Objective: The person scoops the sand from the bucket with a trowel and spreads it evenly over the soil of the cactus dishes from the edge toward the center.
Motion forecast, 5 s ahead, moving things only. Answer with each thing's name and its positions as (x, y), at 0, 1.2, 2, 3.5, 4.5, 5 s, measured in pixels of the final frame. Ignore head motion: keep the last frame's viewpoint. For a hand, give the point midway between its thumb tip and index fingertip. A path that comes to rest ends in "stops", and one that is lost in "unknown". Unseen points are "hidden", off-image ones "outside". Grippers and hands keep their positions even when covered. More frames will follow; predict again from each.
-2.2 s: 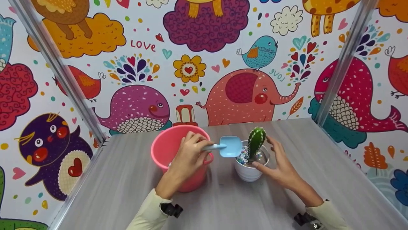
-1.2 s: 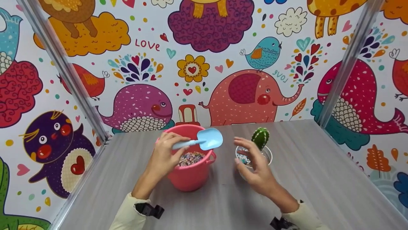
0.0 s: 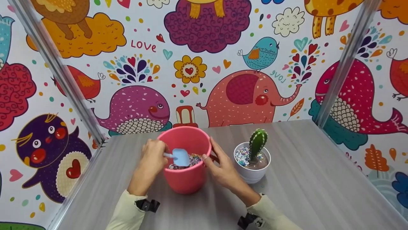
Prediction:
light blue plastic trowel: (175, 157) (177, 162) (186, 154) (185, 151) (184, 149) (190, 148)
left hand: (168, 160) (169, 161) (178, 159) (175, 156) (174, 155) (180, 154)
right hand: (206, 149) (206, 149) (206, 150) (206, 150) (222, 156) (241, 168)

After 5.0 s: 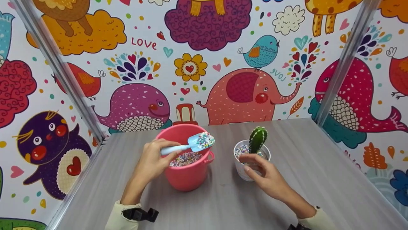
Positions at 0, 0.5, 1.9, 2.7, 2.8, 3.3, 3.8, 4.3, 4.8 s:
light blue plastic trowel: (191, 145) (203, 146) (225, 151) (225, 153) (224, 153) (223, 154) (223, 148) stops
left hand: (180, 152) (193, 152) (216, 154) (217, 157) (217, 157) (218, 157) (217, 152) stops
right hand: (241, 165) (266, 158) (259, 156) (257, 158) stops

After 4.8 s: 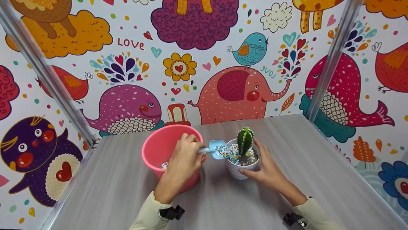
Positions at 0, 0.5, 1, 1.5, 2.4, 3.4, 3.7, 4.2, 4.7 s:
light blue plastic trowel: (213, 150) (212, 149) (216, 149) (220, 149) (223, 149) (206, 139) (195, 139) (180, 141) (170, 143)
left hand: (207, 154) (207, 153) (210, 154) (215, 155) (217, 155) (195, 147) (184, 147) (170, 148) (161, 150)

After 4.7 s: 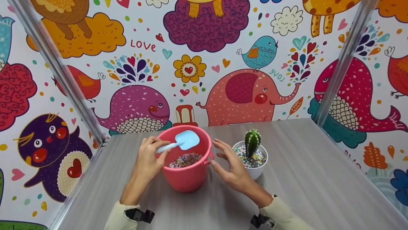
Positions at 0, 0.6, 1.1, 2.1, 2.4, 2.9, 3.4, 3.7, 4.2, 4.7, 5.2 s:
light blue plastic trowel: (179, 143) (177, 154) (171, 163) (180, 161) (181, 159) (184, 158) (186, 156) (186, 155) (185, 152) stops
left hand: (169, 149) (169, 156) (165, 155) (170, 161) (170, 161) (176, 162) (179, 160) (179, 159) (177, 157) (175, 156) (173, 156)
right hand: (211, 155) (205, 149) stops

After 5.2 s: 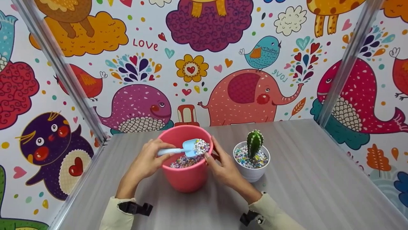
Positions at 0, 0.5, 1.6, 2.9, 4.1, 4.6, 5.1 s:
light blue plastic trowel: (186, 149) (184, 148) (193, 146) (225, 154) (231, 161) stops
left hand: (175, 155) (174, 155) (181, 153) (214, 159) (225, 165) stops
right hand: (208, 148) (208, 149) (239, 173) (258, 159) (255, 161) stops

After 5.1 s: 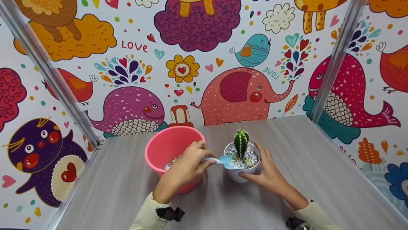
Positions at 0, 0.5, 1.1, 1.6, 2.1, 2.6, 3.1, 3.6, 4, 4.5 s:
light blue plastic trowel: (222, 161) (225, 162) (225, 161) (218, 157) (214, 154) (211, 151) (215, 153) (217, 151) (216, 149) (215, 149)
left hand: (216, 165) (217, 165) (217, 163) (210, 160) (208, 158) (207, 155) (209, 158) (209, 157) (208, 155) (205, 157)

